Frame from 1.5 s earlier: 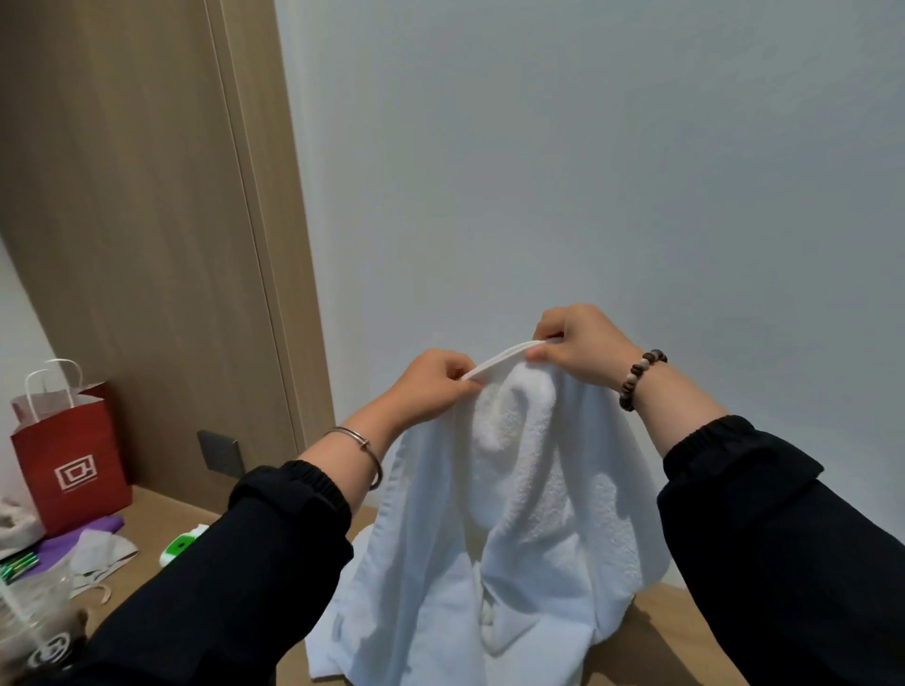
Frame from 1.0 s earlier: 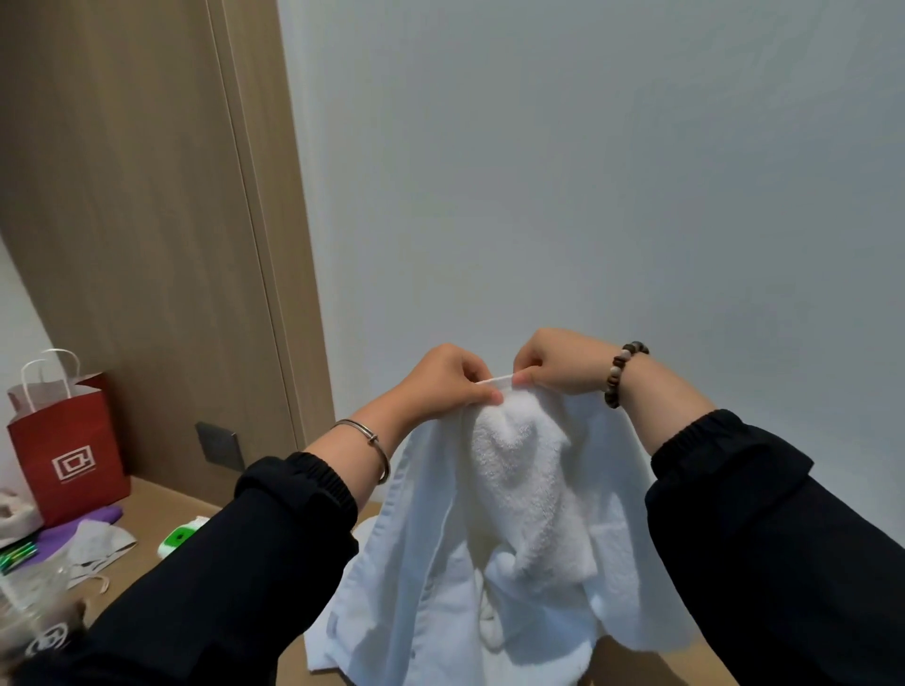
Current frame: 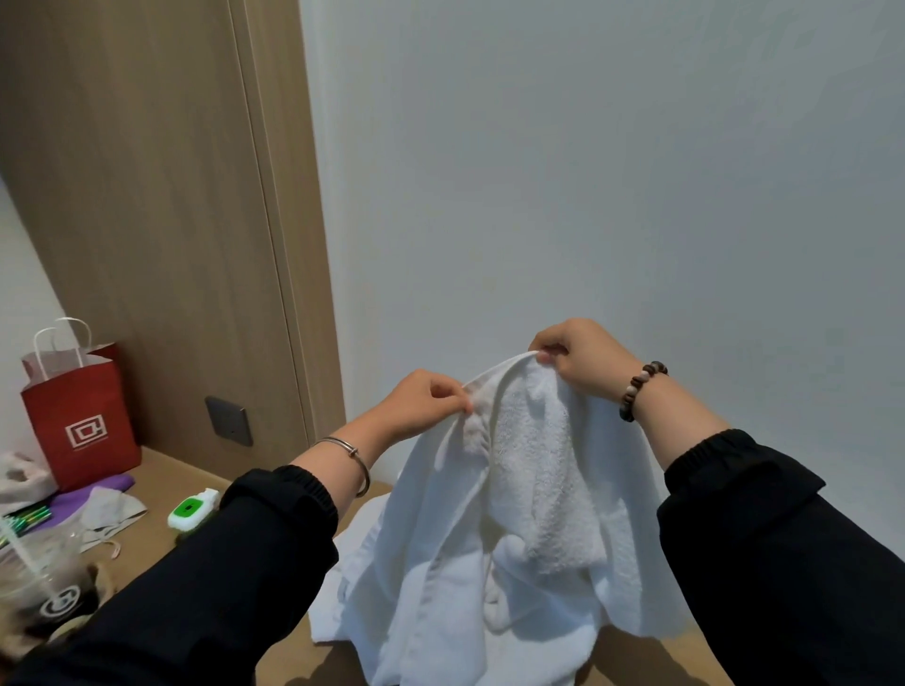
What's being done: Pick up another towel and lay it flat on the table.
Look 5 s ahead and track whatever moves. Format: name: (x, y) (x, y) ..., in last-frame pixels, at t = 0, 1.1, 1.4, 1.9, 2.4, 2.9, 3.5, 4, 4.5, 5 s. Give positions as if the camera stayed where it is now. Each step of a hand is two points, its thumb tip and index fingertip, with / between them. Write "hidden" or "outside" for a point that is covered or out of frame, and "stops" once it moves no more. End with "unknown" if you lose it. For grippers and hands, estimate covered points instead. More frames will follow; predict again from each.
white towel: (502, 530) (502, 539) (504, 542) (504, 547) (502, 555) (500, 557) (501, 549) (508, 552) (507, 529) (527, 283)
left hand: (470, 405)/(474, 414) (474, 404)/(467, 425) (485, 411)/(488, 414) (480, 403)/(480, 417) (481, 415)/(479, 409) (460, 441)/(453, 437) (456, 430)/(454, 445) (467, 433)/(462, 447) (485, 357)/(482, 359) (565, 14)/(553, 34)
right hand: (540, 352)/(530, 357) (514, 367)/(549, 378) (506, 370)/(535, 377) (504, 406)/(502, 387) (496, 398)/(506, 390) (506, 395)/(527, 396) (516, 376)/(539, 381) (522, 371)/(543, 379) (533, 341)/(543, 356) outside/(639, 7)

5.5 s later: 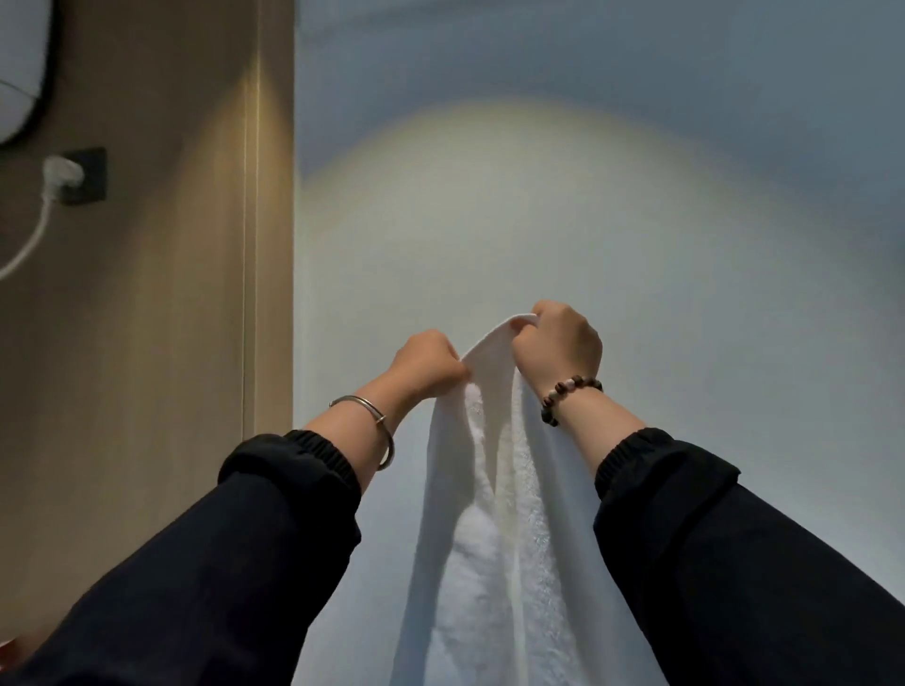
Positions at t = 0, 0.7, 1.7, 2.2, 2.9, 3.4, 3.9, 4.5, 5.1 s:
white towel: (509, 537) (528, 537) (505, 596) (511, 621) outside outside outside outside outside
left hand: (451, 375)/(442, 380) (490, 408)/(485, 424) (425, 410)/(394, 416) (466, 408)/(482, 412) outside/(3, 416) outside outside outside outside
right hand: (540, 328)/(542, 342) (564, 310)/(560, 322) (592, 358)/(602, 379) (490, 397)/(492, 419) (73, 327)/outside outside outside outside outside

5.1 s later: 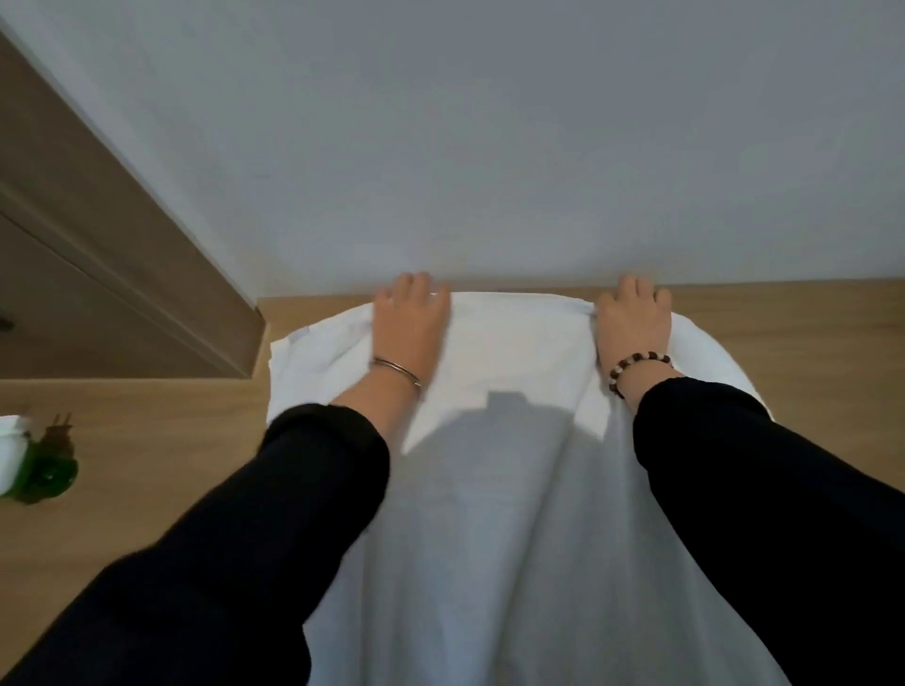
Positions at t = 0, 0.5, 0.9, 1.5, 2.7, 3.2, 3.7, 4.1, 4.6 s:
white towel: (516, 488) (549, 505) (571, 516) (570, 492) (603, 484) (615, 481) (624, 485) (628, 488) (616, 490)
left hand: (433, 322)/(436, 300) (564, 397)/(574, 352) (581, 410)/(603, 362) (584, 401)/(585, 363) (668, 394)/(669, 352) (669, 387)/(659, 349) (674, 385)/(654, 331) (653, 387)/(650, 330) (634, 392)/(647, 326)
right hand: (622, 314)/(616, 313) (741, 350)/(744, 369) (716, 393)/(691, 406) (747, 302)/(745, 324) (791, 319)/(802, 314) (814, 337)/(795, 339) (751, 368)/(732, 364) (782, 404)/(761, 381) (825, 308)/(824, 345)

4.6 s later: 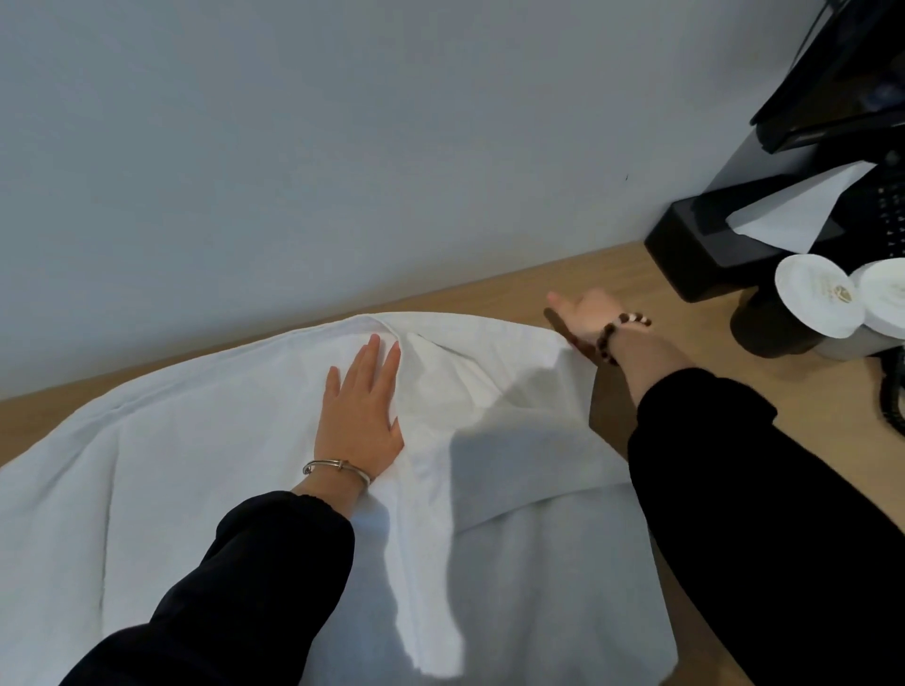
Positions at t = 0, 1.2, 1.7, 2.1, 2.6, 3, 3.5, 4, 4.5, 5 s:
white towel: (379, 523) (384, 509) (395, 508) (387, 515) (374, 531) (356, 512) (323, 521) (320, 514) (269, 564) (200, 579)
left hand: (393, 415)/(390, 346) (408, 410)/(398, 356) (406, 400)/(395, 355) (401, 401)/(395, 358) (252, 453)/(261, 408) (64, 607)/(36, 615) outside outside outside outside
right hand: (545, 293)/(563, 324) (456, 362)/(464, 348) (614, 277)/(614, 259) (512, 346)/(521, 308) (362, 378)/(362, 326) (167, 534)/(198, 458) (179, 528)/(192, 459) (183, 512)/(197, 444) (58, 627)/(58, 556) (55, 643)/(65, 568)

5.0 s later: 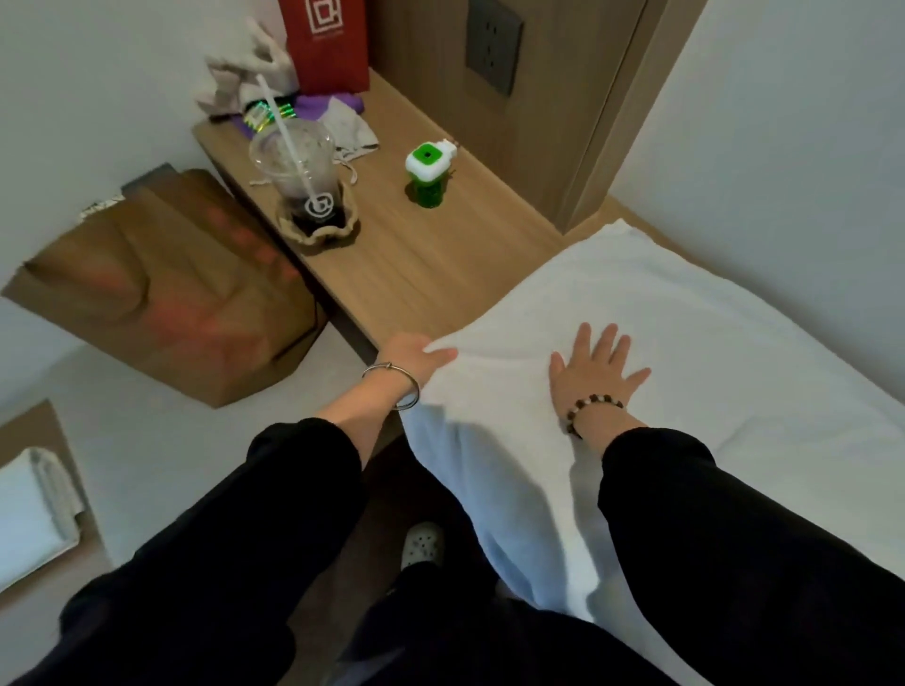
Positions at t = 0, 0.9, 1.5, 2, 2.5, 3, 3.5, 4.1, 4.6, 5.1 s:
white towel: (672, 424) (591, 443) (614, 427) (633, 438) (619, 422) (621, 415) (606, 414) (634, 423) (675, 440) (671, 441)
left hand: (455, 349)/(438, 366) (412, 415)/(393, 426) (420, 328)/(428, 320) (497, 317)/(485, 326) (521, 305)/(509, 309) (526, 292)/(518, 309) (527, 295)/(532, 265) (622, 303)/(619, 264) (619, 307)/(616, 267) (637, 300)/(647, 262)
right hand: (561, 353)/(589, 325) (492, 345)/(481, 349) (500, 323)/(499, 307) (611, 263)/(601, 247) (613, 244)/(630, 253) (650, 224)/(650, 245) (633, 221)/(639, 236) (699, 244)/(699, 272) (686, 320)/(713, 300) (701, 321)/(733, 302)

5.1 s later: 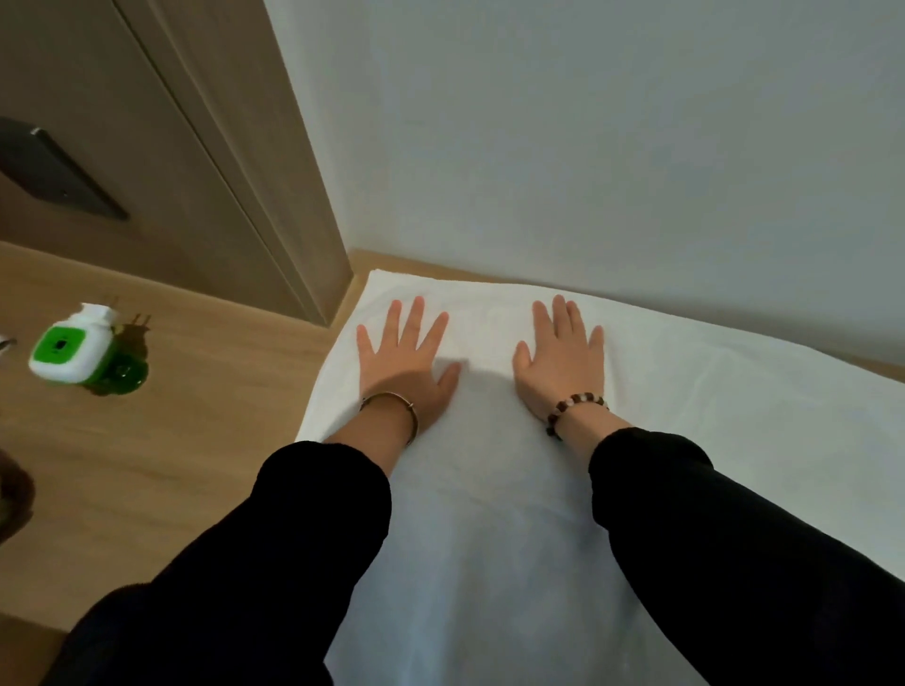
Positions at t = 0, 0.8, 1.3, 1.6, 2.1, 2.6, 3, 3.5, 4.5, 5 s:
white towel: (566, 495) (623, 530) (635, 527) (640, 546) (667, 528) (666, 508) (661, 503) (711, 536) (742, 561) (747, 553)
left hand: (452, 358)/(439, 308) (627, 402)/(620, 351) (624, 392)/(612, 340) (651, 395)/(650, 346) (825, 480)/(833, 430) (846, 482)/(824, 422) (837, 486)/(818, 427) (846, 474)/(845, 429) outside (848, 513)/(861, 475)
right hand: (524, 343)/(541, 303) (692, 426)/(693, 382) (709, 398)/(714, 356) (867, 446)/(883, 413) outside outside outside outside outside outside

